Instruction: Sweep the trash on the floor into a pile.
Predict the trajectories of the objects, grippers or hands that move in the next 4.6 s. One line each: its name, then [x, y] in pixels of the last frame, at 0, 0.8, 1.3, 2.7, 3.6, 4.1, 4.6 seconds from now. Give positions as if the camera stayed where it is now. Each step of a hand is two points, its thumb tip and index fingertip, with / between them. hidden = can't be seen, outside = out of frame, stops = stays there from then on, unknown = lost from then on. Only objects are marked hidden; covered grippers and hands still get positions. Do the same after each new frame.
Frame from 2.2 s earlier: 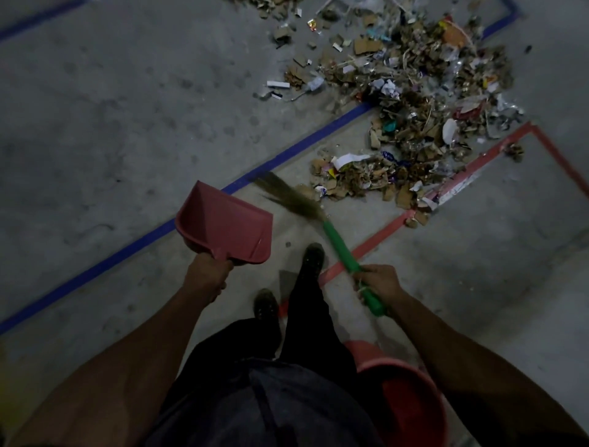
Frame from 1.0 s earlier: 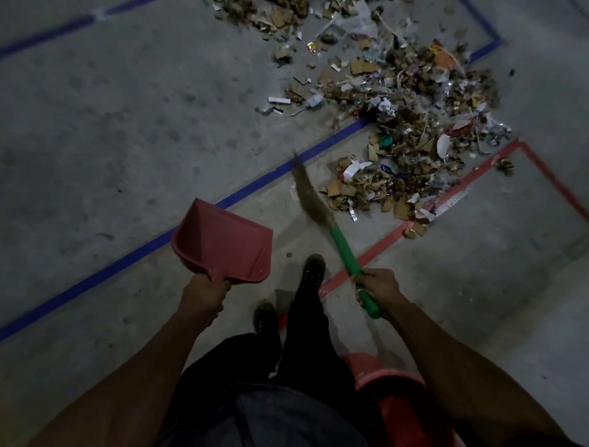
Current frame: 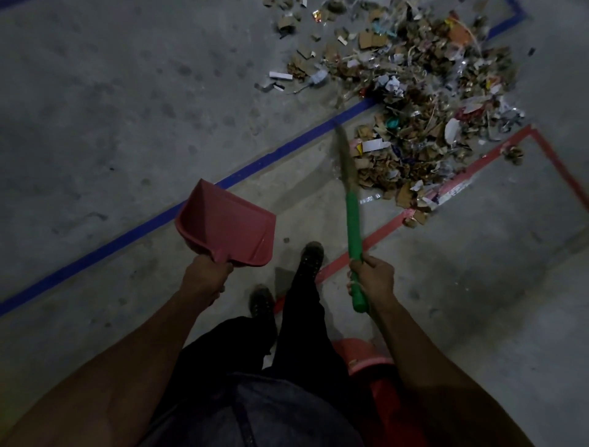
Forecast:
red plastic dustpan: [227, 226] [276, 180] [278, 170] outside outside outside outside
grass broom with green handle: [352, 205] [397, 174] [403, 153] outside outside outside outside
pile of cardboard, paper and plastic scraps: [419, 106] [433, 90] [450, 64] outside outside outside outside
left hand: [230, 266]/[226, 274] [279, 217]/[276, 222] [278, 208]/[276, 215] [23, 15]/[25, 21] outside outside outside
right hand: [350, 265]/[356, 254] [406, 208]/[408, 209] [412, 206]/[419, 197] [181, 14]/[188, 15] outside outside outside

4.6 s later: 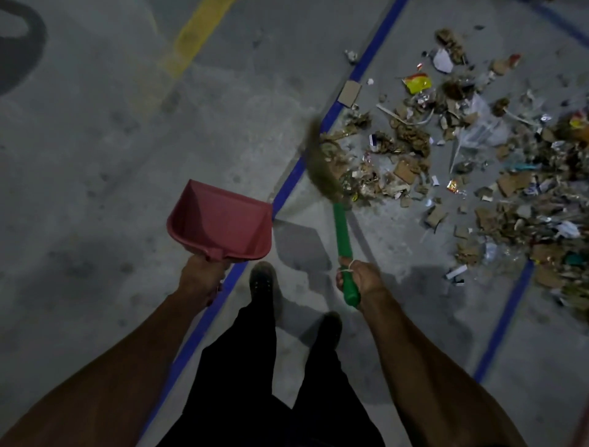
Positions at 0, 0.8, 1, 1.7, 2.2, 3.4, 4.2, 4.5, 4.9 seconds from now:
red plastic dustpan: [221, 222] [267, 196] [300, 197] [446, 195] [441, 209] [369, 297] [382, 286] [363, 288] [339, 278]
grass broom with green handle: [340, 209] [390, 202] [378, 212] [516, 196] outside [526, 296] [547, 297] [436, 265] [456, 239]
pile of cardboard, paper and plastic scraps: [497, 170] [533, 176] [573, 177] outside outside outside outside outside outside
left hand: [228, 259]/[225, 268] [271, 235]/[264, 240] [298, 237]/[296, 240] [444, 231]/[443, 240] [441, 245]/[438, 256] [373, 335]/[367, 346] [386, 331]/[375, 330] [367, 328]/[364, 333] [346, 317]/[345, 323]
right hand: [339, 265]/[341, 270] [372, 261]/[372, 263] [370, 281]/[375, 286] [511, 241]/[518, 245] [584, 248]/[588, 249] [495, 340]/[505, 346] [518, 351]/[521, 352] [436, 342]/[437, 336] [437, 284]/[436, 286]

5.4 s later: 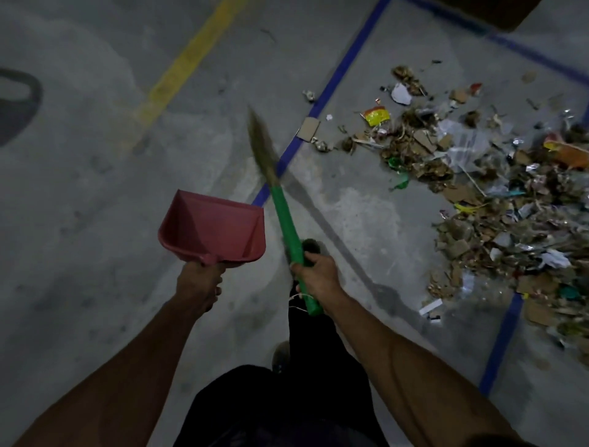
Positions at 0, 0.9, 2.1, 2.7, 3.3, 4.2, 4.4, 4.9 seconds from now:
red plastic dustpan: [214, 229] [216, 123] [209, 73] [249, 64] [372, 87] [387, 92] [370, 97] [339, 102]
grass broom with green handle: [279, 196] [310, 105] [302, 75] [337, 74] [474, 111] [453, 131] [472, 165] [416, 134]
pile of cardboard, paper and plastic scraps: [497, 194] [497, 194] [497, 194] [497, 194] [544, 172] outside outside outside
left hand: [229, 265]/[223, 273] [230, 155]/[223, 168] [208, 103]/[205, 111] [246, 93]/[244, 99] [366, 118]/[364, 121] [375, 126]/[371, 128] [357, 132]/[352, 134] [325, 137]/[322, 137]
right hand: [293, 266]/[295, 258] [315, 179]/[315, 175] [288, 114]/[289, 114] [318, 125]/[320, 125] [457, 146]/[461, 144] [441, 188]/[439, 188] [457, 211]/[458, 212] [395, 197]/[401, 191]

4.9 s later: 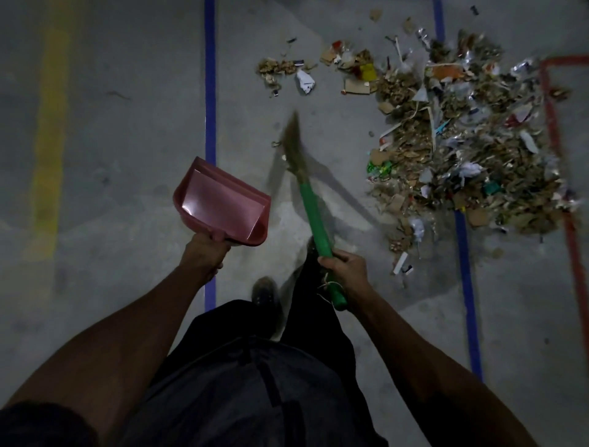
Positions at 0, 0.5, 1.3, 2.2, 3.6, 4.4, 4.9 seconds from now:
red plastic dustpan: [223, 205] [199, 217] [169, 224] [182, 142] outside outside outside
grass broom with green handle: [307, 194] [324, 186] [245, 223] [253, 59] outside [297, 14] outside
pile of cardboard, paper and plastic scraps: [460, 143] [432, 145] [443, 133] [443, 133] [424, 37] outside outside
left hand: [230, 244]/[228, 245] [212, 255]/[208, 261] [190, 258]/[183, 266] [202, 172]/[198, 184] [230, 17]/[224, 32] [213, 12]/[205, 21] outside/[210, 11]
right hand: [320, 261]/[322, 251] [320, 246]/[321, 245] [279, 285]/[281, 280] [269, 131]/[272, 118] [340, 23]/[343, 24] [287, 57]/[288, 59] [275, 26]/[292, 37]

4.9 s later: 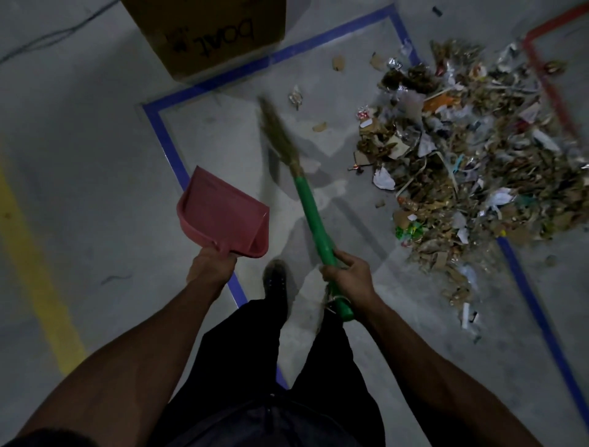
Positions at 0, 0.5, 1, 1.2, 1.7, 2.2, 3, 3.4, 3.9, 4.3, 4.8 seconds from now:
red plastic dustpan: [224, 215] [229, 174] [275, 90] [310, 64] [357, 27] [382, 38] [394, 53] [364, 70] [343, 71] [369, 86] [434, 101]
grass broom with green handle: [303, 188] [361, 151] [360, 95] [408, 76] [425, 48] [517, 79] [493, 86] [510, 119] [409, 120] [429, 126] [506, 140]
pile of cardboard, paper and plastic scraps: [465, 161] [469, 138] [490, 107] [516, 86] [531, 69] [534, 101] outside [565, 117] [556, 117] [555, 131] outside
left hand: [237, 253]/[227, 256] [238, 214]/[237, 221] [281, 137]/[280, 148] [313, 113]/[313, 123] [359, 75]/[359, 84] [381, 78]/[378, 91] [385, 96]/[375, 111] [350, 117]/[342, 129] [331, 117]/[320, 127] [355, 127]/[345, 139] [424, 140]/[417, 151]
right hand: [323, 270]/[334, 252] [353, 223]/[354, 217] [354, 149]/[354, 149] [388, 134]/[389, 128] [407, 95]/[410, 94] [495, 102]/[497, 102] [458, 133]/[462, 132] [470, 161]/[463, 165] [386, 172]/[387, 170] [399, 180]/[404, 173] [477, 178]/[478, 178]

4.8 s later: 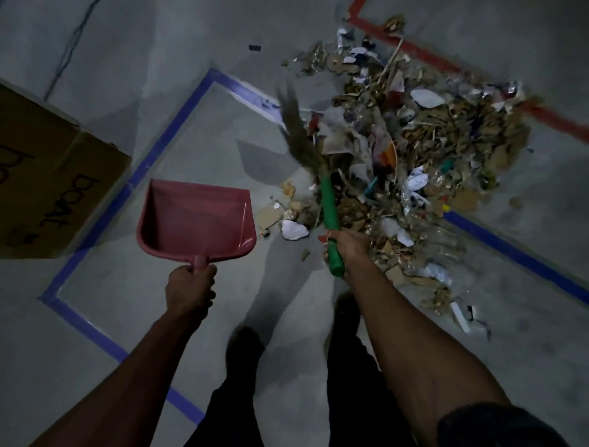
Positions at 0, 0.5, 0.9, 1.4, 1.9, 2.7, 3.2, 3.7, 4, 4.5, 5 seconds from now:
red plastic dustpan: [197, 221] [255, 196] [234, 219] [183, 299] [163, 340] [191, 358] [275, 354] [343, 353] [361, 385] outside outside
grass broom with green handle: [327, 182] [405, 141] [420, 154] [277, 268] [340, 272] [365, 314] [408, 330] [481, 271] [463, 363] [492, 420] outside
pile of cardboard, paper and plastic scraps: [410, 157] [444, 130] [451, 140] [430, 206] [419, 209] [429, 205] [451, 189] [466, 168] [458, 179] [458, 179] [520, 238]
left hand: [213, 265]/[214, 279] [273, 240]/[273, 255] [256, 265]/[257, 280] [204, 345]/[205, 361] [184, 383]/[185, 399] [208, 408]/[207, 412] [296, 402]/[294, 412] [370, 402]/[369, 417] [392, 434]/outside outside outside
right hand: [324, 238]/[325, 236] [404, 187]/[407, 192] [417, 205]/[416, 208] [307, 361]/[313, 327] [351, 338]/[350, 337] [383, 400]/[390, 379] [450, 408]/[446, 393] [529, 350]/[519, 337] outside/[532, 417] outside outside

